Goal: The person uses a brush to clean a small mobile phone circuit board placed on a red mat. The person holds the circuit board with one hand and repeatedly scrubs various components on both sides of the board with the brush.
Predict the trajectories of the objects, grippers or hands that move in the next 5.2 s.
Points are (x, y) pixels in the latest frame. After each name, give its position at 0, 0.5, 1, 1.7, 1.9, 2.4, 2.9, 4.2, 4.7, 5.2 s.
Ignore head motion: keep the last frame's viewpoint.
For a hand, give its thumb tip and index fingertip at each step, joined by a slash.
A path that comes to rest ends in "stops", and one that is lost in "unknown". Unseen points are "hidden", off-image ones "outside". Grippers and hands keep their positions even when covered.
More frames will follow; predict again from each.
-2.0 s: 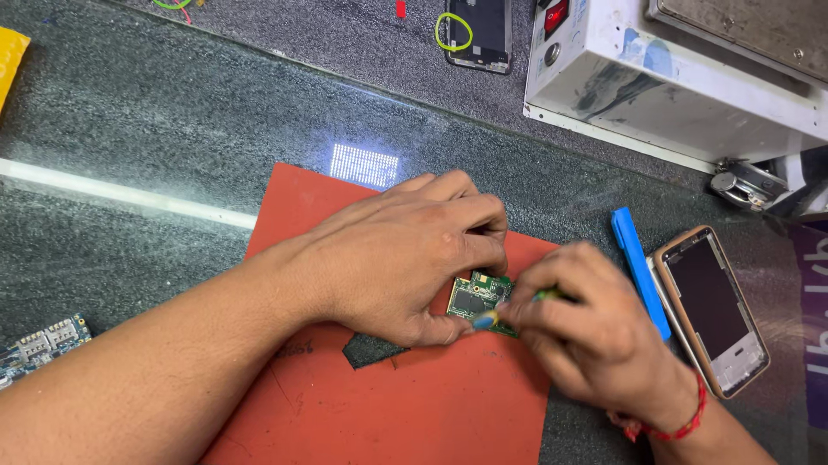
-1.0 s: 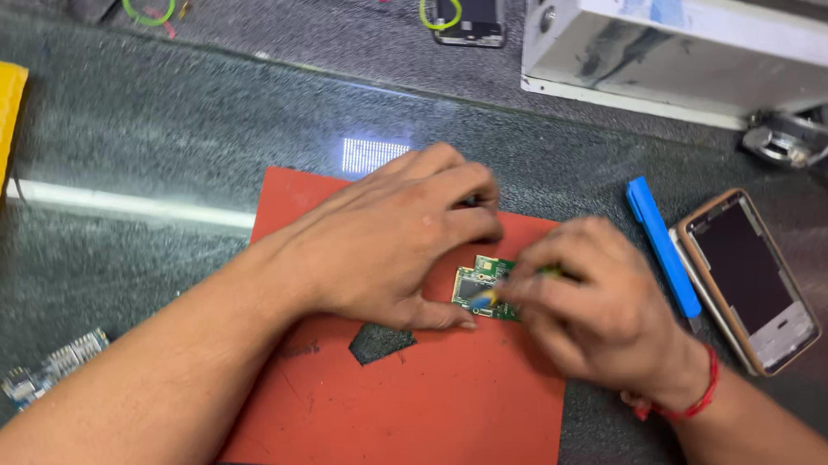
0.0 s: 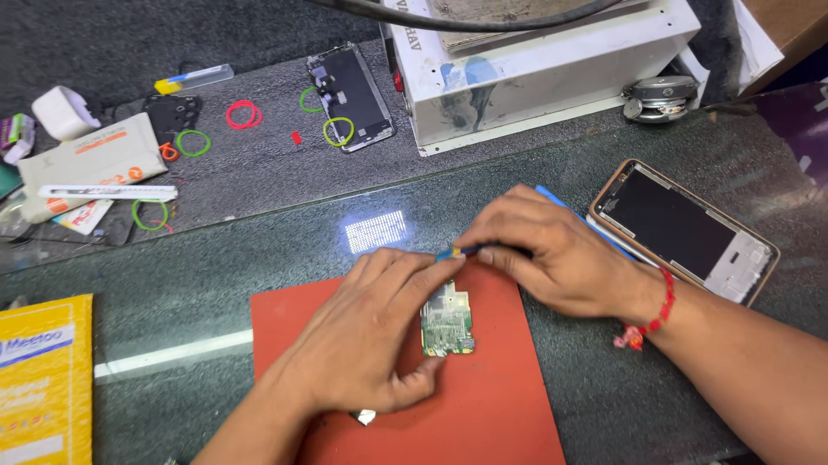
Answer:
small green circuit board: (448, 323) (447, 330) (436, 353) (439, 353) (441, 354) (442, 360) (440, 365) (436, 369) stops
blue and green toothbrush: (485, 247) (486, 262) (496, 375) (501, 322) (490, 349) (475, 338) (490, 368) (518, 383) (489, 360) (488, 364)
left hand: (436, 371)/(454, 257) (449, 375)/(438, 230) (436, 416)/(452, 274) (424, 409)/(457, 295) (428, 404)/(456, 298) (432, 415)/(443, 320) (435, 418)/(442, 326) (455, 407)/(403, 368) (445, 422)/(408, 365) (457, 420)/(419, 359)
right hand: (481, 260)/(463, 248) (490, 268)/(468, 254) (508, 393)/(472, 384) (503, 359)/(468, 351) (504, 374)/(460, 366) (491, 371)/(449, 362) (513, 395)/(464, 370) (524, 390)/(478, 376) (522, 354)/(472, 350) (509, 371)/(461, 362)

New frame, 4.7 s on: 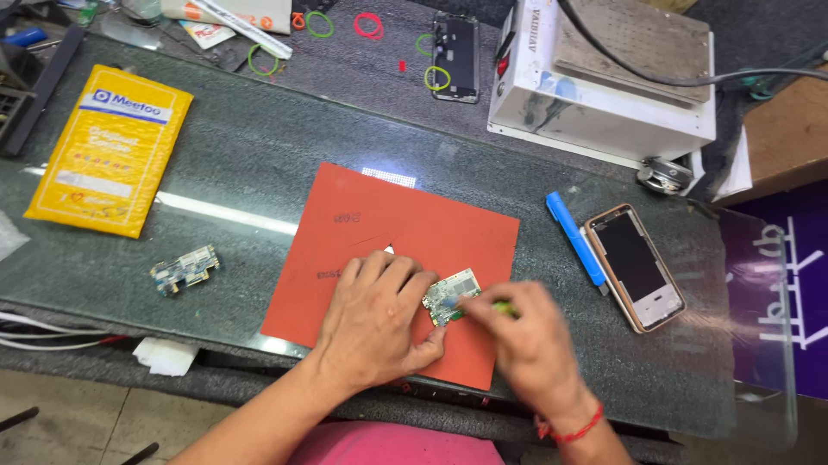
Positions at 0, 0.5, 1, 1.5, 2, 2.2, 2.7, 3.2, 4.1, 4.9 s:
small green circuit board: (450, 296) (448, 297) (446, 313) (440, 333) stops
blue and green toothbrush: (484, 306) (482, 308) (474, 325) (475, 328) (492, 328) (479, 327) (467, 324) (489, 347) (497, 357) (506, 344)
left hand: (437, 332)/(430, 281) (449, 332)/(438, 282) (436, 341)/(436, 297) (414, 379)/(415, 334) (411, 383)/(414, 349) (409, 381)/(407, 360) stops
right hand: (508, 312)/(476, 293) (493, 322)/(465, 298) (479, 340)/(452, 321) (484, 343)/(465, 323) (483, 332)/(472, 315) (472, 348)/(449, 329) (466, 344)/(437, 329) (490, 368)/(466, 355) (489, 367)/(473, 357) (501, 347)/(483, 331)

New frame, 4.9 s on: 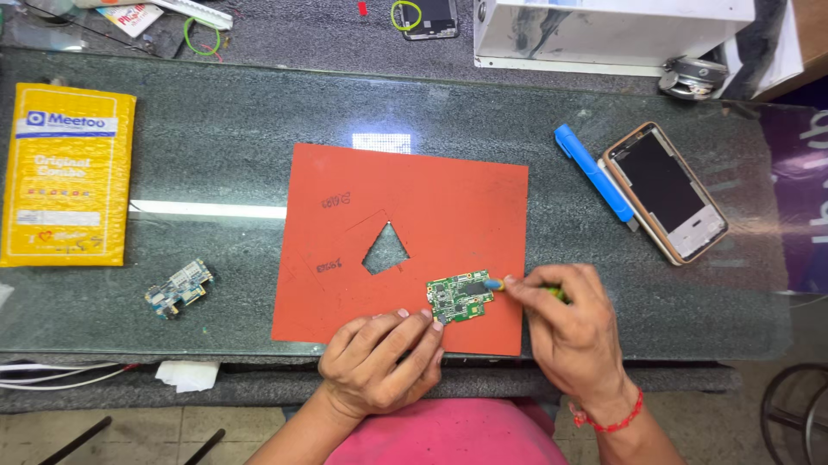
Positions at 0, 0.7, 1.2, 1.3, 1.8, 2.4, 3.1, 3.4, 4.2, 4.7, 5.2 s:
blue and green toothbrush: (530, 289) (463, 285) (492, 275) (487, 286) (493, 271) (469, 288) (497, 269) (515, 268) (482, 275) (481, 297) (480, 301)
right hand: (525, 294)/(504, 281) (489, 301)/(458, 283) (488, 297)/(465, 286) (501, 294)/(473, 284) (498, 283)/(471, 269) (487, 303)/(454, 294) (497, 277)/(473, 268) (518, 275)/(487, 261) (488, 291)/(459, 278) (485, 312)/(453, 304) (494, 321)/(462, 304)

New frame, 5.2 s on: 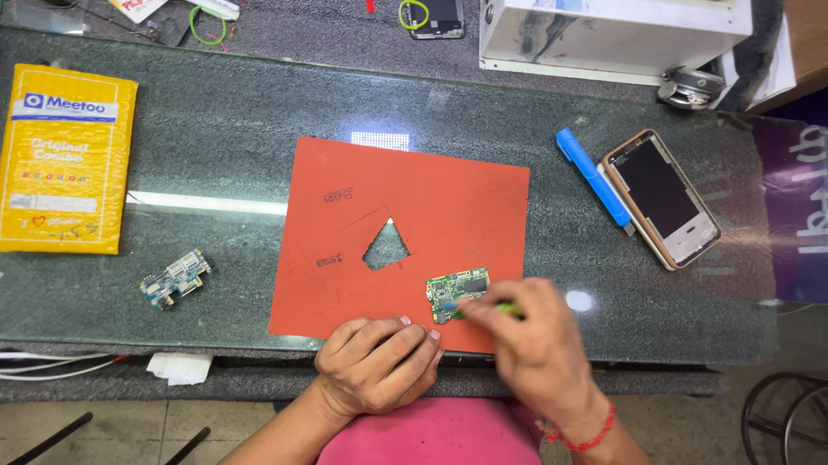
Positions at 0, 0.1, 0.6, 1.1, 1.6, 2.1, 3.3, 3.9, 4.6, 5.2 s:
small green circuit board: (457, 294) (459, 298) (461, 298) (404, 217) (406, 225) (442, 289) (458, 278) (458, 278) (461, 268) (470, 266)
blue and green toothbrush: (485, 307) (542, 280) (566, 275) (570, 272) (568, 275) (568, 270) (563, 269) (565, 269) (604, 267) (581, 275)
left hand: (431, 343)/(431, 337) (432, 345)/(432, 340) (456, 337)/(442, 286) (396, 254)/(372, 203) (387, 253)/(375, 190) (430, 278)/(451, 261) (439, 313)/(427, 266) (438, 313)/(423, 270) (443, 311)/(422, 277) (442, 297)/(440, 254)
right hand: (497, 328)/(466, 309) (537, 305)/(513, 288) (557, 278)/(554, 257) (560, 279)/(556, 258) (556, 279)/(552, 257) (557, 273)/(554, 253) (553, 274)/(549, 253) (555, 274)/(550, 254) (607, 266)/(614, 258) (574, 269)/(578, 260)

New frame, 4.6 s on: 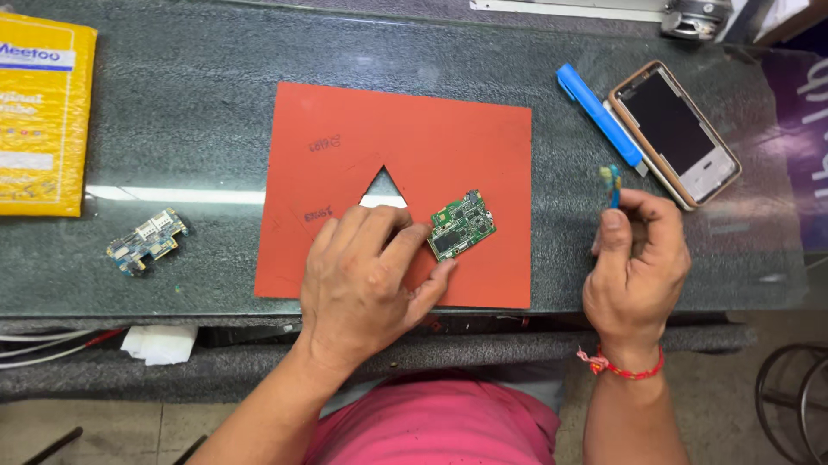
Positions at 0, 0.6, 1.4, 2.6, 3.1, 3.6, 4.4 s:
blue and green toothbrush: (612, 213) (588, 222) (568, 224) (571, 222) (576, 218) (577, 225) (574, 219)
left hand: (445, 267)/(420, 232) (443, 251)/(439, 203) (338, 463)/(335, 452) (329, 449)/(328, 445) (328, 446)/(328, 443) (335, 448)/(343, 436) (468, 259)/(464, 197)
right hand: (615, 211)/(621, 203) (581, 216)/(584, 207) (565, 219)/(567, 206) (566, 220)/(568, 204) (570, 214)/(572, 200) stops

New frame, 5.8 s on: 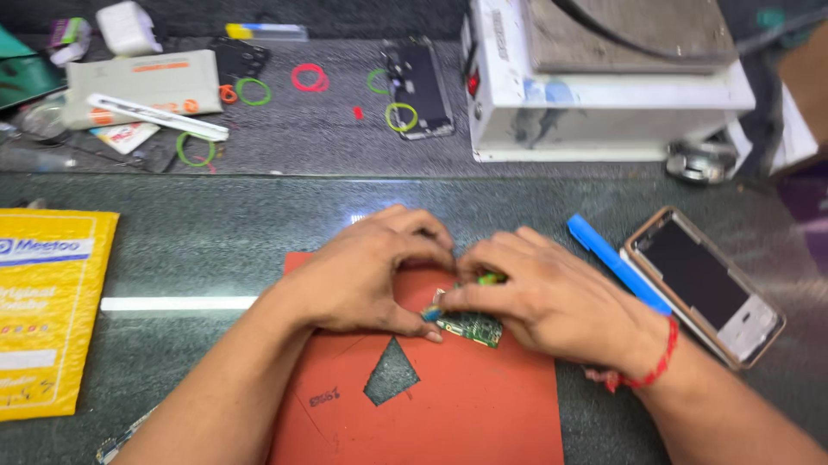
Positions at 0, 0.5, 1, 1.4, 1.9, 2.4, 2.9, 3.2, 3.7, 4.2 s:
small green circuit board: (470, 324) (463, 308) (466, 303) (463, 308) (459, 307) (462, 304) (459, 305) (459, 309) stops
blue and green toothbrush: (466, 293) (465, 276) (485, 265) (462, 283) (462, 293) (487, 285) (467, 277) (459, 289) (460, 286) (477, 273)
left hand: (437, 337)/(450, 265) (421, 341)/(424, 291) (423, 339)/(417, 291) (423, 340)/(431, 281) (415, 344)/(430, 283) (419, 339)/(424, 290) (416, 339)/(421, 293) (413, 338)/(420, 292) (411, 344)/(430, 288) (423, 340)/(438, 286)
right hand: (494, 308)/(453, 299) (478, 300)/(449, 291) (486, 283)/(473, 278) (469, 305)/(461, 299) (467, 308)/(453, 306) (486, 305)/(481, 298) (471, 291)/(461, 285) (474, 297)/(453, 286) (459, 303)/(444, 291) (482, 296)/(465, 286)

